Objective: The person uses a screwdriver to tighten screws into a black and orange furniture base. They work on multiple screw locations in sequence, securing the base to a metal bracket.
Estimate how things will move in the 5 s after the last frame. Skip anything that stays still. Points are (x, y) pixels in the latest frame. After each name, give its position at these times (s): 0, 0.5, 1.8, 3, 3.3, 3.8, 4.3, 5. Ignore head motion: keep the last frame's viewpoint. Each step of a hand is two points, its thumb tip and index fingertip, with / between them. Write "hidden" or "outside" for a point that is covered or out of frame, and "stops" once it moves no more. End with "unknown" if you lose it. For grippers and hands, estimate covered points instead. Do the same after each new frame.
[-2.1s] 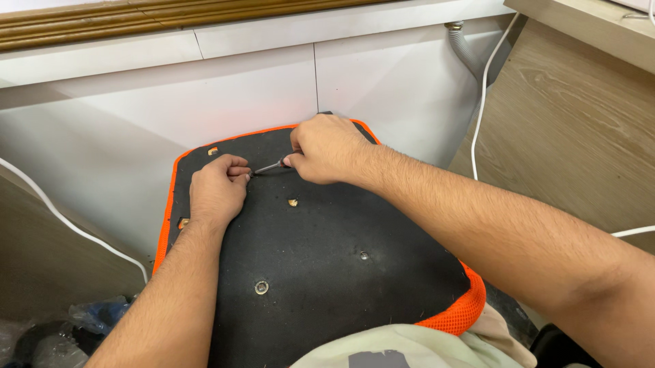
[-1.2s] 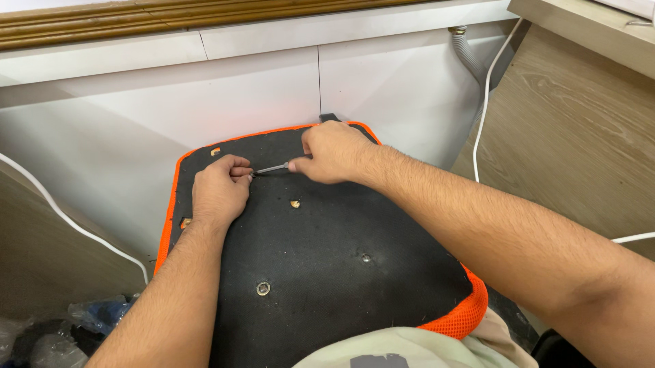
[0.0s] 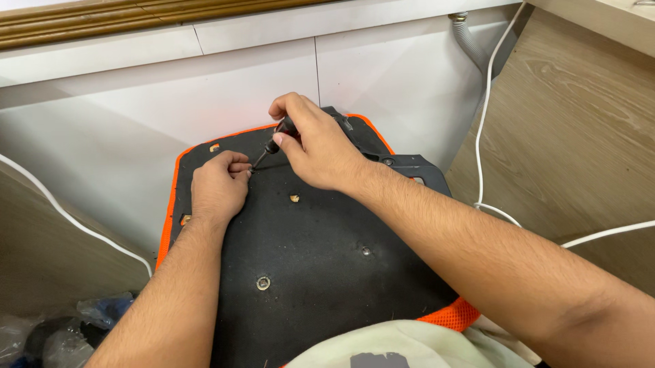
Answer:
black and red screwdriver: (273, 145) (275, 147) (275, 149) (316, 145) (358, 137) (354, 137) (349, 137) (373, 126)
left hand: (244, 173)/(245, 163) (243, 172)/(245, 163) (243, 174)/(244, 165) (244, 174)/(246, 162) (251, 178)/(246, 163) (252, 174)/(250, 162) (251, 174)/(254, 161) (311, 171)/(318, 167)
right hand: (273, 135)/(273, 114) (277, 135)/(298, 126) (282, 144)/(308, 127) (330, 133)/(346, 115) (372, 120)/(389, 111) (369, 125)/(383, 117) (361, 129)/(377, 118) (388, 110)/(406, 102)

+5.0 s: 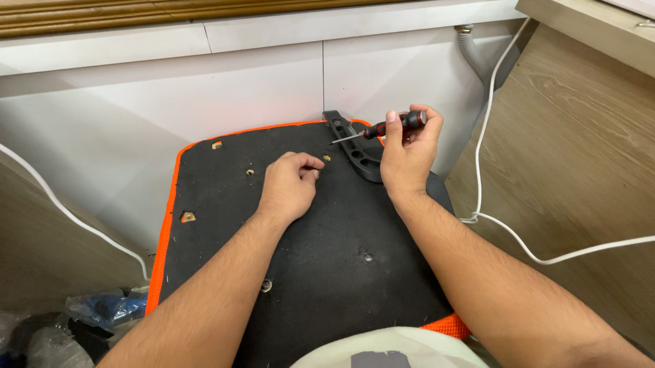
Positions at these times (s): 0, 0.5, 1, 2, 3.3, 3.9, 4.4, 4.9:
black and red screwdriver: (378, 130) (379, 130) (377, 134) (385, 143) (382, 135) (387, 136) (384, 134) (380, 131)
small metal screw: hidden (326, 154) (332, 161) (335, 168) (329, 158) (334, 160) (335, 157) (334, 152)
left hand: (312, 171)/(320, 168) (326, 159)/(326, 152) (322, 159)/(326, 156) (341, 172)/(334, 151) (326, 163)/(327, 155) (328, 169)/(327, 155) (352, 179)/(328, 154) (359, 180)/(324, 153)
right hand: (393, 115)/(411, 107) (396, 115)/(412, 106) (396, 117)/(409, 105) (407, 118)/(415, 112) (405, 115)/(413, 108) (412, 114)/(418, 108) (405, 113)/(412, 105) (401, 114)/(410, 104)

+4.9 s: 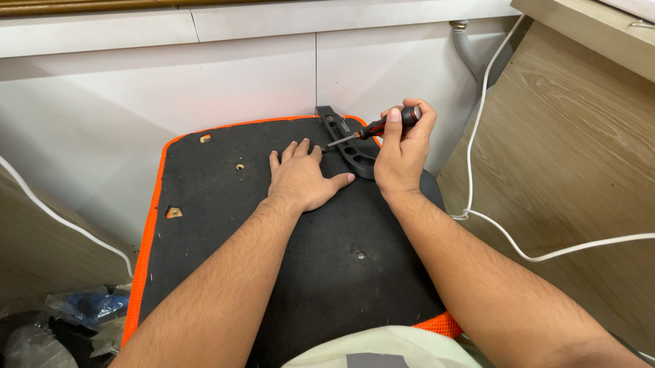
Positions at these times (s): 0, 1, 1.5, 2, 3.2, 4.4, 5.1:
black and red screwdriver: (374, 129) (370, 129) (363, 125) (348, 103) (338, 102) (335, 105) (331, 106)
left hand: (351, 179)/(316, 150) (344, 179)/(316, 150) (345, 179)/(315, 149) (343, 177)/(314, 147) stops
right hand: (396, 112)/(405, 102) (389, 110)/(401, 101) (372, 102)/(387, 85) (347, 85)/(364, 50) (331, 84)/(331, 63) (324, 85)/(355, 71) (323, 84)/(350, 68)

